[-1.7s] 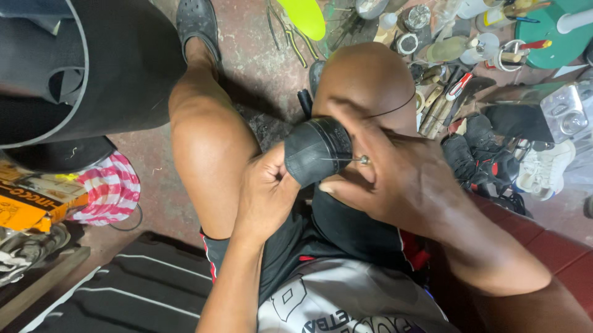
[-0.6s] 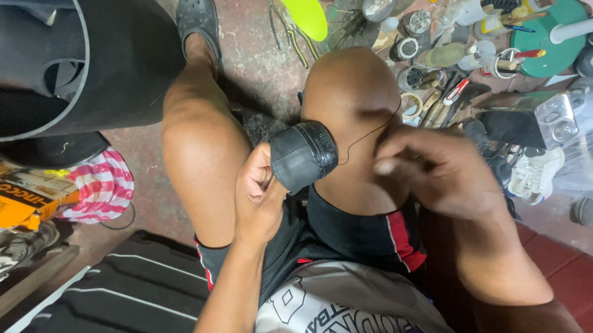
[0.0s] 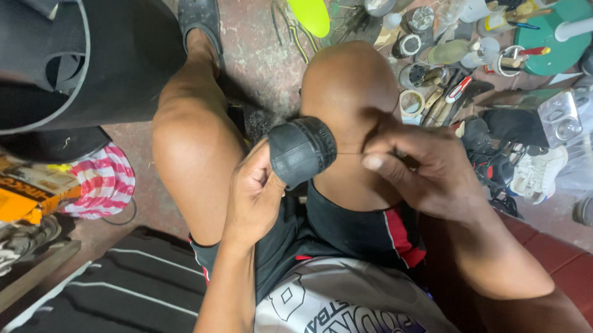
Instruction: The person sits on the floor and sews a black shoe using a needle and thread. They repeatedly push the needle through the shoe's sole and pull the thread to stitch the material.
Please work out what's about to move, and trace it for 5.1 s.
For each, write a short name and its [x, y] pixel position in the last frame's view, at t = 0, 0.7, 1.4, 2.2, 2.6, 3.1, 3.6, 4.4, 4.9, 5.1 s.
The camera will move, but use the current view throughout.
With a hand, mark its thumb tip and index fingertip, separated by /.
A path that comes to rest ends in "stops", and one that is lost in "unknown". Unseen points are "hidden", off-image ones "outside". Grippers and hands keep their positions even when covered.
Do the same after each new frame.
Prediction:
black shoe: [300, 150] [300, 160] [291, 145] [290, 141] [288, 140] [282, 144] [300, 145] [312, 141] [331, 145] [354, 142]
sewing awl with wooden handle: [400, 155] [384, 156] [368, 157] [323, 167] [325, 162] [356, 163] [389, 164] [413, 160] [432, 165] [431, 162]
black thread: [350, 154] [369, 100] [354, 156] [384, 131] [384, 131] [384, 131] hidden hidden hidden hidden
left hand: [292, 164]/[295, 152] [295, 174]/[307, 163] [292, 165]/[302, 155] [292, 164]/[301, 151] [304, 166]/[281, 173] [303, 171]/[285, 177] [149, 223]/[140, 213] [284, 191]/[288, 178] [255, 169]/[253, 156] [302, 174]/[296, 151]
right hand: [366, 158]/[370, 155] [326, 138]/[338, 152] [382, 180]/[363, 158] [350, 175]/[333, 160] [349, 191]/[332, 170] [306, 192]/[320, 175] [385, 166]/[393, 156] [400, 161]/[406, 154] [421, 163]/[426, 156] [422, 162]/[425, 155]

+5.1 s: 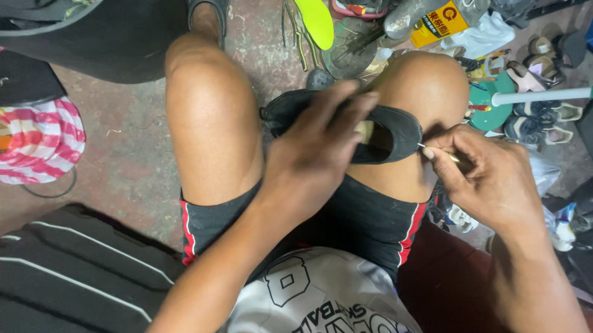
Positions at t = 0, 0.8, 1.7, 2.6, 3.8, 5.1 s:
black shoe: [371, 130] [339, 118] [327, 126] [323, 129] [327, 126] [341, 121]
sewing awl with wooden handle: [441, 153] [414, 149] [370, 142] [404, 128] [368, 158] [332, 157]
black thread: hidden hidden hidden [372, 134] [340, 160] [405, 106]
left hand: [353, 131]/[365, 102] [338, 142]/[341, 131] [338, 144]/[330, 155] [311, 145]/[319, 153] [308, 146]/[305, 126] [352, 171]/[339, 96]
right hand: [434, 152]/[436, 146] [404, 149]/[404, 142] [374, 147]/[377, 139] [386, 143]/[435, 137] [361, 160]/[359, 143] [336, 160]/[355, 158]

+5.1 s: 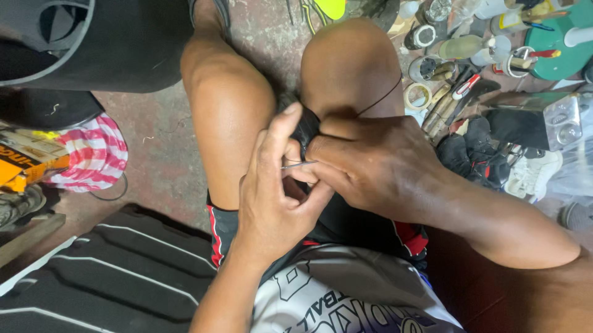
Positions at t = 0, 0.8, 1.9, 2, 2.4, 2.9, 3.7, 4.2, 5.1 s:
black shoe: [304, 128] [308, 139] [336, 139] [332, 143] [327, 144] [321, 148] [309, 145] [310, 146] [302, 144]
sewing awl with wooden handle: [304, 164] [342, 164] [395, 196] [390, 198] [384, 204] [382, 205] [360, 172] [412, 173] [423, 149]
black thread: [380, 98] [370, 97] [398, 115] [385, 120] [231, 162] [236, 171] [227, 167] [355, 177] [359, 106]
left hand: [328, 176]/[291, 105] [334, 176]/[288, 92] [334, 178]/[323, 185] [326, 181]/[292, 200] [208, 194]/[198, 199] [330, 194]/[330, 182] [315, 178]/[311, 178] [299, 171]/[273, 183] [307, 175]/[315, 179]
right hand: [310, 165]/[328, 162] [357, 157]/[348, 132] [351, 202]/[377, 166] [349, 197]/[375, 166] [341, 194]/[369, 167] [339, 207]/[361, 172] [358, 207]/[369, 124] [379, 180]/[386, 182] [322, 168]/[338, 176]

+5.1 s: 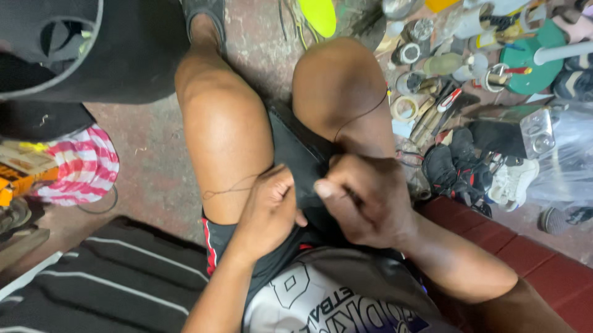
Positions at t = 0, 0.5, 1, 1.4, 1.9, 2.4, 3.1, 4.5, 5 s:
black shoe: [301, 155] [300, 153] [313, 146] [306, 144] [297, 139] [284, 142] [300, 140] [305, 154] [310, 155]
sewing awl with wooden handle: [419, 162] [425, 149] [343, 180] [341, 182] [336, 178] [357, 178] [386, 178] [346, 183] [348, 179]
black thread: [357, 117] [364, 134] [365, 122] [365, 122] [365, 122] [365, 122] [217, 198] [363, 118] [365, 115]
left hand: [305, 186]/[314, 189] [291, 170]/[305, 160] [305, 166]/[318, 158] [306, 167]/[319, 162] [316, 173]/[297, 179] [310, 173]/[292, 177] [156, 222]/[167, 213] [313, 180]/[317, 190] [321, 182]/[325, 179]
right hand: [321, 182]/[336, 189] [445, 119]/[414, 128] [369, 189]/[354, 171] [369, 194]/[349, 175] [368, 205]/[346, 178] [332, 198]/[327, 187] [384, 179]/[394, 177] [364, 196]/[367, 189] [360, 194]/[366, 179]

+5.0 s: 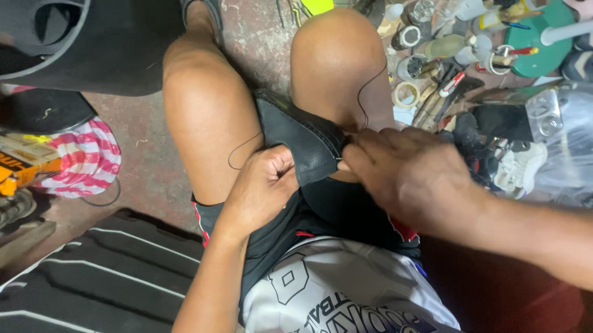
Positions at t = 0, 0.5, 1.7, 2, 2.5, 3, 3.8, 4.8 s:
black shoe: [301, 137] [301, 141] [297, 130] [297, 130] [306, 144] [306, 143] [311, 138] [317, 131]
sewing awl with wooden handle: [340, 160] [369, 150] [355, 169] [374, 181] hidden hidden [385, 159] [414, 153]
black thread: [359, 100] [359, 140] [286, 171] [321, 186] [331, 139] [353, 131] [380, 103] [409, 98]
left hand: [314, 165]/[319, 162] [302, 160]/[311, 163] [267, 167]/[269, 147] [330, 187]/[323, 131] [336, 198]/[286, 116] [335, 193]/[278, 106] [317, 165]/[312, 167] [320, 163]/[316, 146]
right hand: [352, 174]/[358, 159] [349, 169]/[399, 145] [336, 182]/[339, 168] [354, 201]/[359, 190] [361, 132]/[362, 120] [383, 163]/[372, 144] [335, 189]/[349, 129] [365, 176]/[378, 126]

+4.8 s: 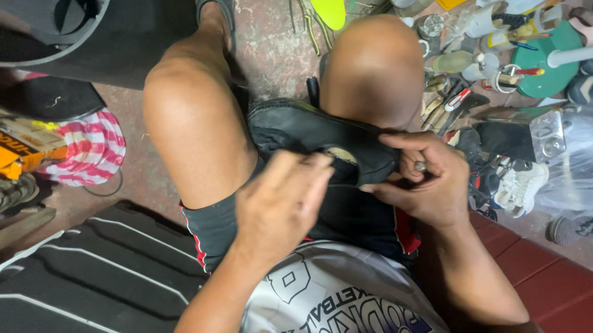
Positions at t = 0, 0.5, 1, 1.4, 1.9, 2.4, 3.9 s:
black shoe: [324, 139] [326, 132] [319, 142] [314, 142] [315, 143] [319, 151] [297, 153]
sewing awl with wooden handle: [420, 166] [422, 161] [413, 161] [400, 156] [394, 157] [362, 173] [346, 181]
black thread: [417, 111] [424, 108] [262, 200] [193, 163] [212, 162] [236, 167] [355, 114]
left hand: [327, 171]/[324, 155] [319, 170]/[323, 154] [210, 196]/[221, 200] [181, 210]/[155, 231] [208, 178]/[211, 174] [345, 144]/[323, 165] [311, 183]/[303, 189]
right hand: [369, 186]/[386, 138] [374, 179]/[392, 134] [364, 179]/[383, 132] [353, 175]/[368, 132] [350, 175]/[366, 131] [325, 193]/[337, 140] [316, 178]/[333, 181]

